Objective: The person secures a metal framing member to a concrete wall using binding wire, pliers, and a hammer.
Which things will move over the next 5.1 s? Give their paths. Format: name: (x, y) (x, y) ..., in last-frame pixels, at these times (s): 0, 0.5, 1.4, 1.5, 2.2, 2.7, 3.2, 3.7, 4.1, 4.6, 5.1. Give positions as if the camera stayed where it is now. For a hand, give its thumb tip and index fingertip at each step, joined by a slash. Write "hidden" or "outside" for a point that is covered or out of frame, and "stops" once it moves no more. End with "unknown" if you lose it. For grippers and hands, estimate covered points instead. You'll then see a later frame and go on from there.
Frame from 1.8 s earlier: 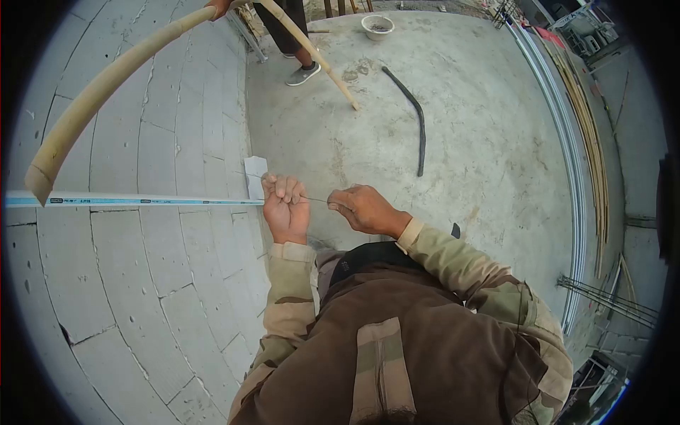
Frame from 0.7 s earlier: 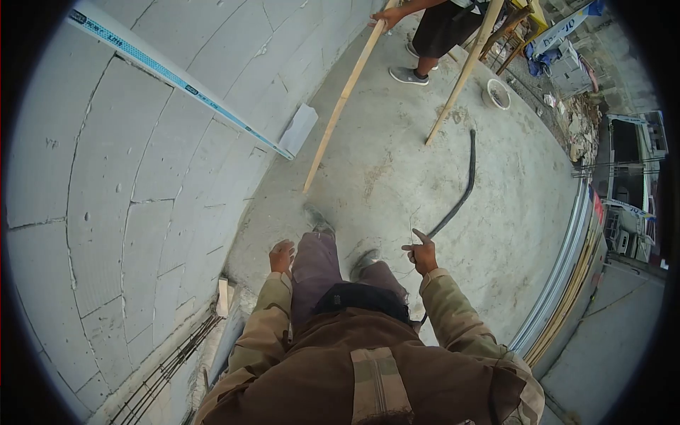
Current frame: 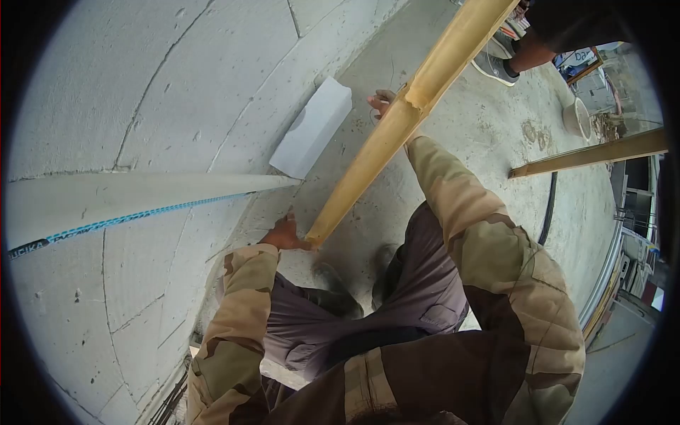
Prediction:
thin binding wire: hidden hidden hidden hidden (341, 176) (327, 169) (314, 164) (303, 159) (303, 173) (303, 191) (300, 192)
white lightweight concrete block: (312, 127) (307, 133) (374, 105) (399, 114) (407, 112) stops
long bamboo pole: (416, 101) (416, 101) (416, 101) (416, 101) (383, 40) (394, 12) (389, 29) (366, 73) (357, 82) (369, 66) (378, 53)
left hand: (313, 248)/(289, 207) (302, 192)/(278, 165) (300, 189)/(286, 177) (302, 208)/(280, 183) (308, 190)/(296, 187) (308, 189)/(299, 187) (315, 191)/(296, 189) (308, 188)/(278, 183) (307, 188)/(290, 183) (302, 192)/(279, 190) (290, 197)/(286, 201)
right hand: (365, 98)/(373, 90) (325, 125)/(317, 79) (413, 113)/(401, 84) (438, 127)/(434, 98) (334, 205)/(344, 197) (314, 173)/(312, 164) (331, 168)/(336, 168) (312, 161)/(313, 156) (308, 169)/(305, 162) (313, 188)/(307, 184) (310, 194)/(306, 190)

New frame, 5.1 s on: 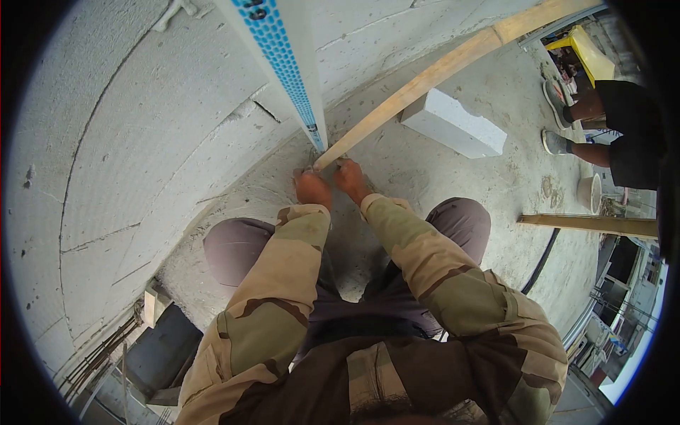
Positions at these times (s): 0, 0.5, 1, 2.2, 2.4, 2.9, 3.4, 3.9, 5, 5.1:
long bamboo pole: (459, 58) (457, 60) (457, 60) (427, 80) (416, 83) (419, 80) (410, 83) (412, 82) (402, 81) (410, 78)
left hand: (317, 163)/(309, 166) (318, 174)/(317, 174) (331, 170)/(340, 167) (325, 169)/(329, 171) (321, 172)/(326, 173) (327, 173)/(327, 169) (327, 172)/(332, 168) (344, 171)/(347, 166) (310, 161)/(315, 173) (313, 157)/(320, 171)
right hand: (335, 168)/(332, 163) (327, 163)/(330, 163) (333, 169)/(339, 172) (334, 164)/(339, 168) (332, 164)/(338, 167) (338, 163)/(340, 162) (336, 159)/(344, 159) (330, 171)/(332, 170) (362, 152)/(363, 159) (356, 154)/(361, 154)

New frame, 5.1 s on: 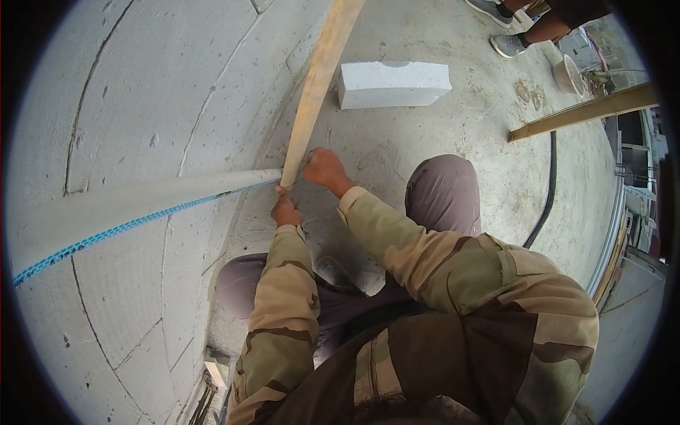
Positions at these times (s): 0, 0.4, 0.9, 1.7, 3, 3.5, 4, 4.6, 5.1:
long bamboo pole: (324, 64) (327, 64) (331, 66) (326, 79) outside (309, 0) outside stops
left hand: (277, 185)/(290, 193) (274, 186)/(287, 186) (279, 187)/(292, 186) (282, 189)/(291, 187) (285, 195)/(279, 186) (294, 193)/(281, 184) (442, 76)/(416, 57) (435, 35)/(410, 25) (433, 41)/(413, 31)
right hand: (308, 165)/(314, 162) (293, 190)/(296, 181) (297, 187)/(299, 177) (299, 180)/(299, 177) (300, 184)/(303, 184) (332, 155)/(335, 158) (498, 85)/(494, 88) outside outside

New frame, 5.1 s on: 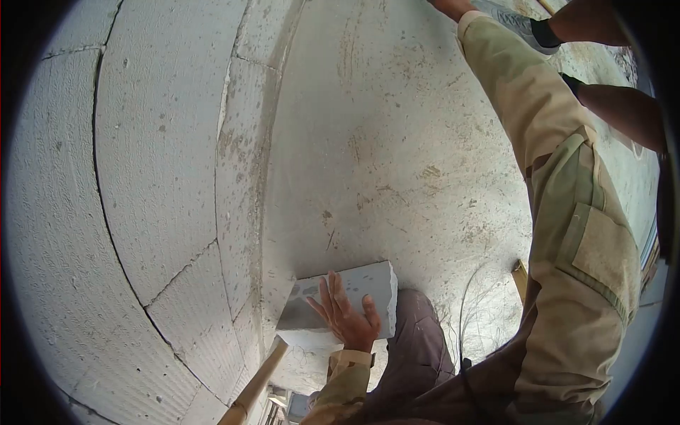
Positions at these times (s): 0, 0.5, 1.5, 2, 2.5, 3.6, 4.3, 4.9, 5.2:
thin binding wire: hidden hidden (281, 373) (282, 357) (288, 340) (284, 349) (289, 342) (286, 348) (285, 347)
red-handled pliers: hidden (441, 327) (325, 391) (318, 350) (312, 344) (315, 354) (322, 350) (315, 353) (313, 354)
long bamboo pole: (253, 388) (253, 388) (253, 388) (244, 384) (246, 386) (243, 379) (240, 367) stops
left hand: (366, 295)/(337, 276) (350, 368)/(331, 350) (304, 384)/(311, 374) (298, 360)/(281, 351) (292, 361)/(290, 356) (294, 357)/(293, 351) (308, 355)/(298, 348) stops
right hand: outside (507, 337)/(476, 327) (320, 389)/(318, 384) (322, 353)/(320, 348) (321, 351)/(312, 342) (324, 364)/(324, 359) (332, 359)/(332, 352) (330, 363)/(324, 361) (321, 360)/(322, 359)

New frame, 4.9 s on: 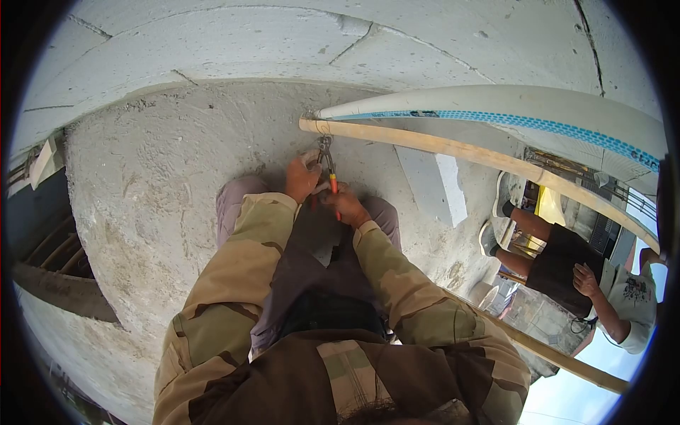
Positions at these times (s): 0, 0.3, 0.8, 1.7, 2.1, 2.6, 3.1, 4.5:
red-handled pliers: (330, 175) (329, 172) (345, 197) (391, 221) (394, 221) (391, 217) (390, 217) (364, 168)
long bamboo pole: (526, 170) (526, 170) (526, 170) (538, 167) (509, 160) (365, 139) (350, 136) (529, 174)
left hand: (319, 165)/(317, 151) (318, 163)/(319, 148) (293, 143)/(291, 131) (318, 131)/(310, 119) (317, 131)/(306, 121) (316, 132)/(307, 121) (318, 130)/(309, 119) (322, 149)/(323, 149)
right hand: (323, 201)/(312, 192) (324, 188)/(320, 188) (342, 200)/(339, 208) (391, 234)/(389, 242) (389, 228)/(386, 236) (387, 224)/(386, 235) (386, 222)/(386, 232) (352, 166)/(352, 169)

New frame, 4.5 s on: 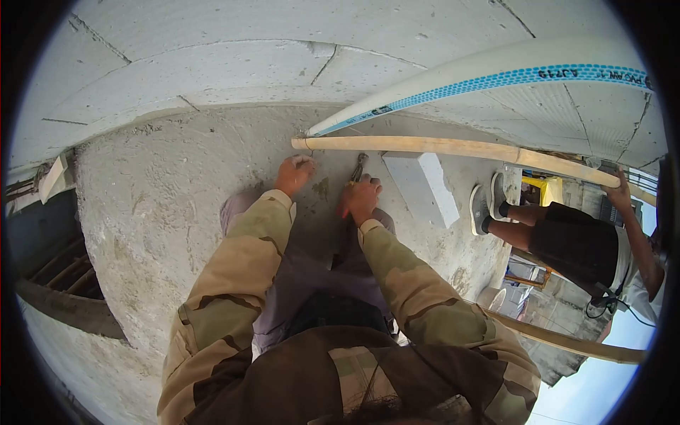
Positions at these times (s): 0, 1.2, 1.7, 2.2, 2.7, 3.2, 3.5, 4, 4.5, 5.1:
thin binding wire: (309, 147) (309, 147) (308, 148) (311, 151) (293, 161) (166, 237) hidden hidden hidden hidden
long bent bundle of black wire: hidden hidden hidden hidden hidden hidden (402, 362) (402, 362) (402, 362) (420, 358)
left hand: (312, 163)/(314, 163) (322, 174)/(324, 173) (317, 168)/(320, 169) (315, 177)/(314, 176) (304, 176)/(307, 176) (164, 251)/(168, 252) (218, 331)/(220, 331) (196, 281)/(195, 280) (382, 264)/(392, 246) (421, 322)/(418, 312)
right hand: (342, 177)/(342, 180) (331, 163)/(329, 166) (318, 150)/(312, 151) (312, 154)/(308, 157) (284, 149)/(278, 145) (342, 183)/(355, 179) (346, 206)/(349, 200) (381, 330)/(377, 329) (326, 370)/(332, 374) (419, 350)/(417, 351)

